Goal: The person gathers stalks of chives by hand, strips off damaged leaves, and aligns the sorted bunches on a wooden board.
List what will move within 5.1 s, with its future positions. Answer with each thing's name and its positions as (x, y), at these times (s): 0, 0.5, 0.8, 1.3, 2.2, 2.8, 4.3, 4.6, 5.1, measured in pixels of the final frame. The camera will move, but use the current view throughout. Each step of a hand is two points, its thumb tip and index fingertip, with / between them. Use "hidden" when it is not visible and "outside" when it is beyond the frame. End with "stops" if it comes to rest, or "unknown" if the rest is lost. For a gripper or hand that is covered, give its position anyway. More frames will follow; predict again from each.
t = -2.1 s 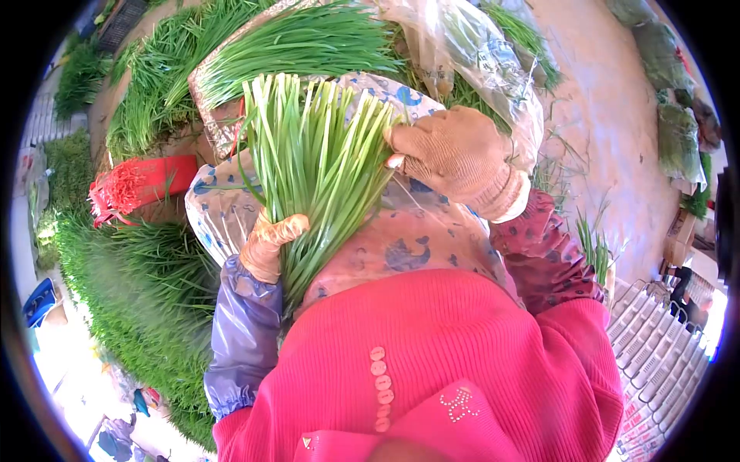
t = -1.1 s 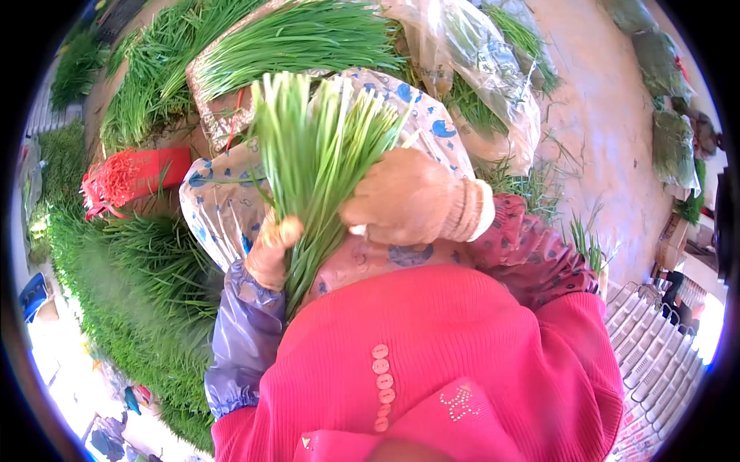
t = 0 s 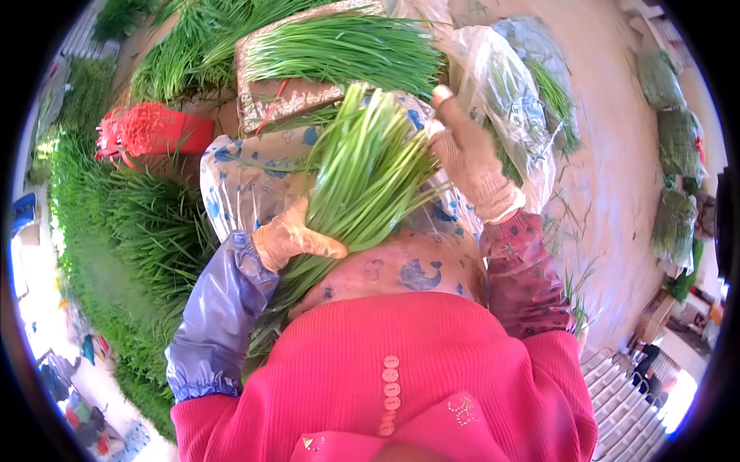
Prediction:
bunch of green chives: (356, 179) (369, 189) (362, 181) (340, 175) (313, 210) (339, 183) (297, 183) (302, 181) (310, 147)
damaged chive leaf: hidden (340, 96) (581, 67) hidden hidden hidden hidden hidden hidden
left hand: (341, 258)/(347, 194) (349, 258)/(352, 203) (341, 263)/(350, 198) (326, 265)/(317, 196) (258, 193)/(284, 135) (330, 199)/(297, 115) (229, 120)/(304, 10) (238, 126)/(341, 68) (254, 58)/(251, 18)
right hand: (424, 138)/(427, 110) (376, 76)/(371, 71) (561, 96)/(557, 92) (406, 163)/(403, 108) (353, 152)/(336, 102) (349, 127)/(347, 100) (222, 90)/(191, 24) (245, 82)/(198, 29) (239, 0)/outside

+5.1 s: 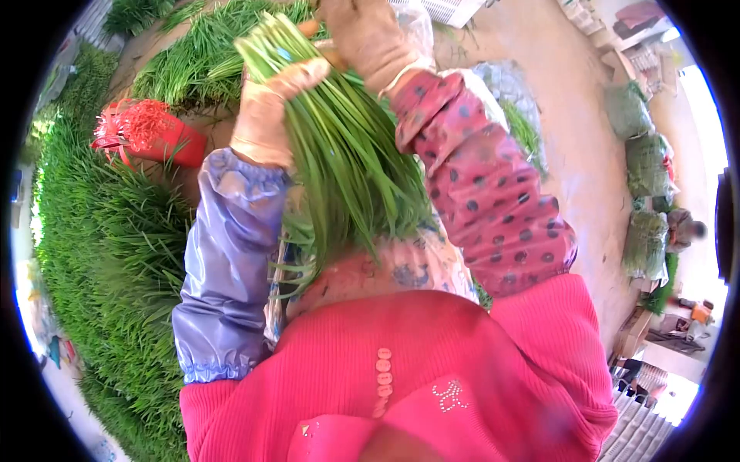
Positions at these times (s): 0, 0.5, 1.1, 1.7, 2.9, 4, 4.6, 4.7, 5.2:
bunch of green chives: (341, 144) (167, 76) outside (289, 62) (321, 76) (319, 83) (318, 87) (318, 89) (314, 84)
left hand: (317, 64)/(308, 34) (136, 8)/outside unknown
right hand: (305, 17)/outside (353, 89)/(363, 28) unknown

